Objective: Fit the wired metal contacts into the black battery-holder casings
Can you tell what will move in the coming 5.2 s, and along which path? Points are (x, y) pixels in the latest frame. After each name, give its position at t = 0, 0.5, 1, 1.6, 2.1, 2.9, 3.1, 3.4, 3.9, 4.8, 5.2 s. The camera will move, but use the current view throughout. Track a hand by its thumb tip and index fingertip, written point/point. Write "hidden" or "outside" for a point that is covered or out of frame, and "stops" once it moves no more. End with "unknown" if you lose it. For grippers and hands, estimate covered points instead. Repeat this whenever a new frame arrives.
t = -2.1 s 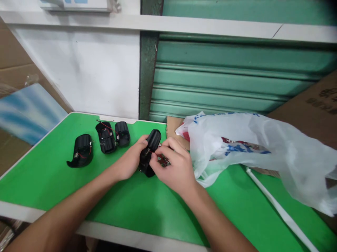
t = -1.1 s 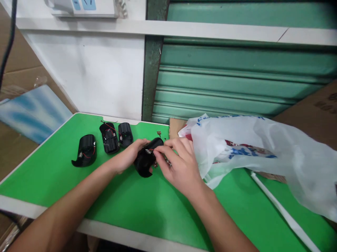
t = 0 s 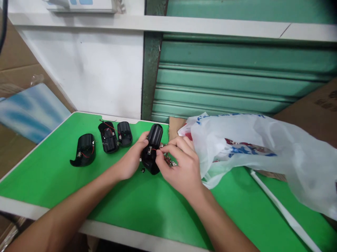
black battery-holder casing: (152, 149) (152, 149) (152, 147) (159, 150) (150, 139) (149, 137) (150, 139) (151, 142) (154, 147) (153, 148) (153, 149)
red wire with metal contacts: (155, 149) (155, 149) (155, 150) (161, 158) (156, 144) (153, 144) (154, 147) (153, 146) (154, 149) (153, 153) (153, 155)
left hand: (150, 139)/(160, 133) (150, 139)/(160, 133) (152, 152)/(160, 130) (158, 149)/(164, 129) (152, 139)/(147, 120) (148, 138)/(146, 119) (148, 140)/(146, 118) (149, 143)/(149, 122) (151, 150)/(154, 127) stops
right hand: (160, 148)/(161, 158) (161, 149)/(161, 159) (159, 149)/(159, 157) (172, 142)/(166, 142) (174, 141)/(168, 141) (163, 136)/(163, 145) (159, 140)/(161, 145) (160, 144)/(155, 138) (160, 146)/(153, 147) stops

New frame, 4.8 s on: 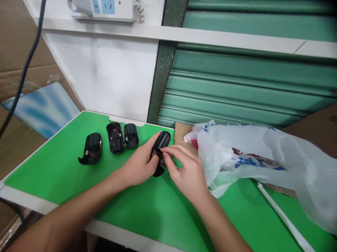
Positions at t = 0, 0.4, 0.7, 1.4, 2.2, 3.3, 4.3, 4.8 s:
black battery-holder casing: (161, 152) (160, 153) (160, 153) (160, 153) (159, 149) (163, 151) (167, 150) (167, 150)
red wire with metal contacts: (160, 157) (160, 159) (160, 159) hidden hidden hidden (168, 160) (168, 161)
left hand: (158, 154)/(162, 131) (158, 154)/(163, 133) (159, 155)/(165, 134) (158, 156)/(164, 137) (159, 155)/(161, 134) (160, 157)/(167, 135) (166, 148)/(167, 132) (166, 148)/(168, 135)
right hand: (167, 153)/(160, 152) (167, 153)/(161, 151) (167, 152)/(167, 142) (164, 154)/(161, 145) (163, 153)/(158, 151) (164, 154)/(159, 154) (169, 148)/(175, 133) (168, 149)/(175, 132)

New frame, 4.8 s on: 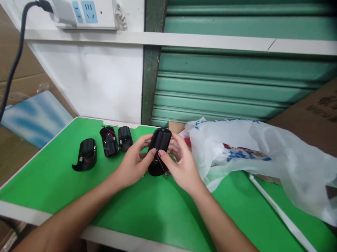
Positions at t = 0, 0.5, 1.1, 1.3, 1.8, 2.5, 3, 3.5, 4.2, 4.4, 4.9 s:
black battery-holder casing: (159, 150) (160, 151) (159, 151) (159, 151) (154, 156) (151, 159) (152, 160) (150, 159) (151, 161) (153, 155) (158, 152)
red wire with metal contacts: (160, 162) (162, 162) (161, 163) (160, 162) (155, 166) hidden hidden hidden hidden (154, 158) (160, 161)
left hand: (157, 149)/(159, 136) (157, 152)/(162, 139) (157, 152)/(161, 139) (157, 153)/(162, 139) (154, 141)/(159, 131) (155, 144)/(159, 134) (154, 144)/(156, 135) (152, 142)/(157, 136) (153, 143)/(158, 137) (151, 139)/(157, 132) (157, 148)/(160, 131)
right hand: (160, 150)/(166, 132) (160, 151)/(167, 135) (160, 151)/(164, 134) (160, 151)/(163, 135) (158, 152)/(159, 142) (156, 158)/(152, 160) (156, 158)/(152, 161) (156, 156)/(152, 160) (155, 157)/(151, 161) (163, 149)/(163, 144) (164, 146)/(162, 139)

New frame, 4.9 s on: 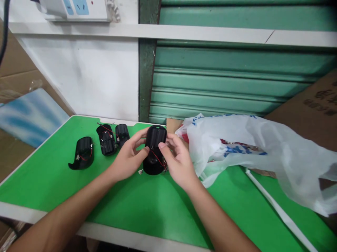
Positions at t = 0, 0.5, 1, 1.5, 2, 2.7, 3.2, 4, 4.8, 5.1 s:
left hand: (153, 145)/(156, 128) (154, 148)/(155, 128) (154, 150)/(158, 129) (153, 151)/(157, 130) (150, 147)/(151, 128) (151, 145)/(151, 143) (153, 146)/(152, 145) (155, 149)/(155, 133) (154, 152)/(154, 133) (159, 146)/(161, 141)
right hand: (160, 143)/(159, 135) (157, 147)/(162, 126) (157, 149)/(163, 127) (156, 148)/(162, 127) (159, 144)/(167, 127) (158, 147)/(158, 150) (157, 147)/(158, 146) (156, 147)/(162, 125) (156, 148)/(163, 126) (158, 145)/(162, 133)

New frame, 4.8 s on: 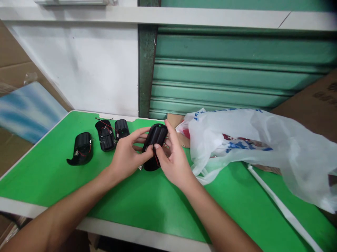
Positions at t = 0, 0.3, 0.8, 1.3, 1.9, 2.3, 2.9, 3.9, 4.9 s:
black battery-holder casing: (154, 146) (157, 142) (154, 144) (143, 132) (144, 132) (146, 135) (143, 130) (148, 137) (154, 144)
red wire with metal contacts: (156, 157) (154, 155) (152, 156) (146, 143) (147, 144) (147, 145) (147, 137) (152, 146) (159, 153)
red wire with metal contacts: hidden hidden hidden hidden (163, 150) (163, 152) (159, 146) (162, 140) (163, 140)
left hand: (153, 147)/(153, 128) (158, 142)/(160, 136) (160, 143)/(161, 138) (146, 130)/(145, 129) (147, 130)/(146, 129) (146, 131)/(147, 134) (144, 129)/(143, 131) (148, 135)/(150, 137) (153, 140)/(155, 143)
right hand: (155, 143)/(163, 120) (157, 140)/(162, 128) (159, 138)/(157, 131) (170, 144)/(168, 148) (167, 151)/(166, 156) (168, 153)/(166, 154) (165, 147)/(162, 147) (165, 139)/(159, 136) (166, 138)/(159, 138)

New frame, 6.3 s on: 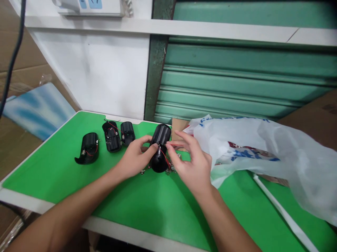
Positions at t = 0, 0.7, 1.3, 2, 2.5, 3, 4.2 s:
red wire with metal contacts: (173, 146) (168, 146) (164, 152) (165, 155) (165, 158) stops
left hand: (162, 145)/(162, 146) (160, 144)/(160, 146) (159, 145)/(161, 147) (160, 145)/(161, 148) (162, 146)/(158, 137) (162, 147)/(158, 129) (163, 145)/(159, 129)
right hand: (169, 145)/(173, 131) (168, 145)/(171, 133) (166, 147)/(166, 142) (167, 148)/(166, 144) (170, 144)/(167, 135) (163, 146)/(159, 140) (163, 145)/(160, 140)

